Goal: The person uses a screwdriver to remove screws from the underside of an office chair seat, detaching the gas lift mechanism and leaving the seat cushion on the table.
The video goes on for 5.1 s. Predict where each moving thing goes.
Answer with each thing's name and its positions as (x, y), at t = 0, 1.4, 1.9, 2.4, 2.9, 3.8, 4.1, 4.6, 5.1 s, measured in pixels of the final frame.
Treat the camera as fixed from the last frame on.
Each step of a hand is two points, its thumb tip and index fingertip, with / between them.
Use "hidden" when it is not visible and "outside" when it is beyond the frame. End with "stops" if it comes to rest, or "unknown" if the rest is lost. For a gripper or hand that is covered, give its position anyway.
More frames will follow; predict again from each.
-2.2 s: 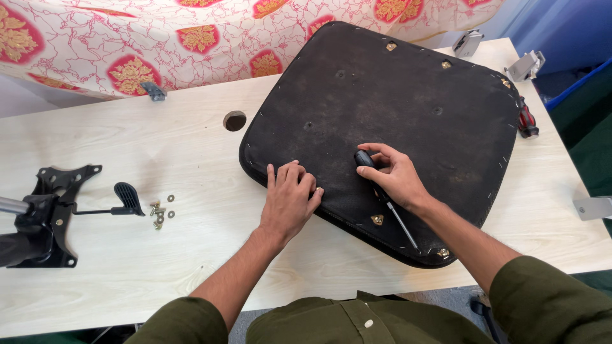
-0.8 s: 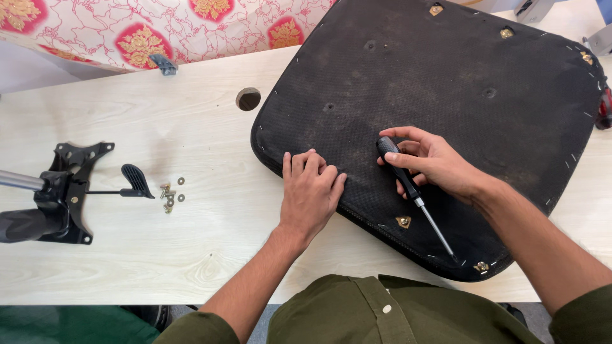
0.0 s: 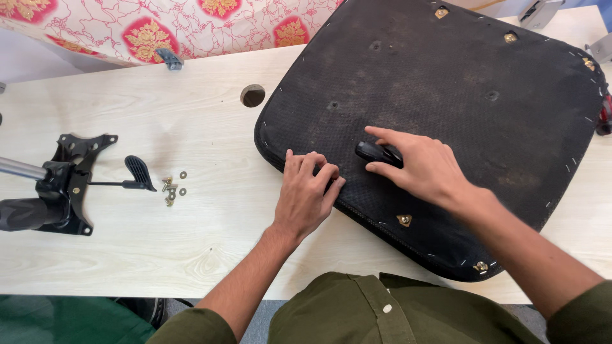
black-handled screwdriver: (394, 160) (408, 157) stops
left hand: (341, 181)/(334, 178) (348, 172)/(328, 182) (337, 188)/(334, 179) (348, 178)/(328, 184) (347, 192)/(333, 175) (348, 192)/(322, 181) (343, 187)/(329, 181) (352, 180)/(323, 189) (342, 190)/(332, 180)
right hand: (371, 166)/(370, 129) (358, 179)/(360, 149) stops

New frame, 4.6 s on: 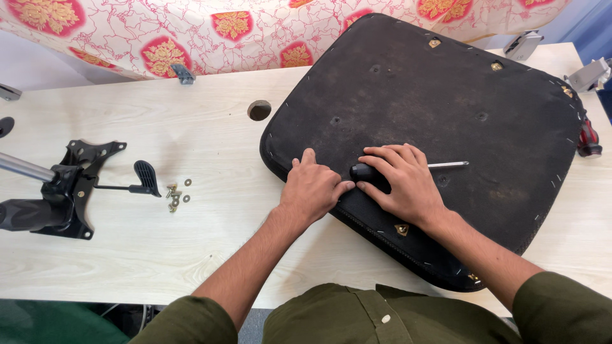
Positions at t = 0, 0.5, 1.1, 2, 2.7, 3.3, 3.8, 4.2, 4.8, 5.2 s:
left hand: (353, 188)/(325, 196) (343, 197)/(334, 188) (356, 188)/(323, 195) (348, 193)/(328, 196) (342, 202)/(338, 184) (354, 196)/(328, 197) (341, 199)/(341, 183) (342, 194)/(334, 188) (356, 189)/(331, 191) (343, 201)/(339, 190)

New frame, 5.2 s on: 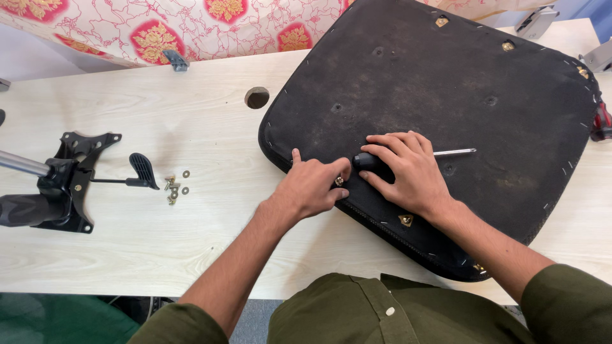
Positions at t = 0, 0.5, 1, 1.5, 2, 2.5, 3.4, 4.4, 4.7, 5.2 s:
left hand: (345, 193)/(340, 182) (356, 184)/(333, 179) (347, 195)/(341, 177) (349, 181)/(339, 176) (355, 189)/(331, 184) (340, 186)/(339, 181) (360, 187)/(331, 176) (338, 184)/(341, 181) (340, 186)/(341, 181) (355, 175)/(337, 185)

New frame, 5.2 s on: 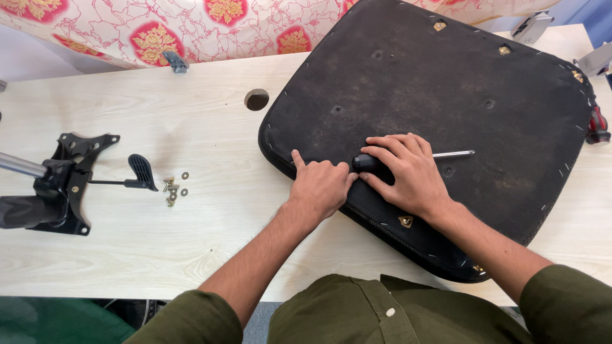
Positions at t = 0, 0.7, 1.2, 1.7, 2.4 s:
left hand: (354, 175)/(336, 185) (343, 185)/(338, 185) (356, 180)/(339, 179) (341, 192)/(339, 182) (344, 186)/(338, 180)

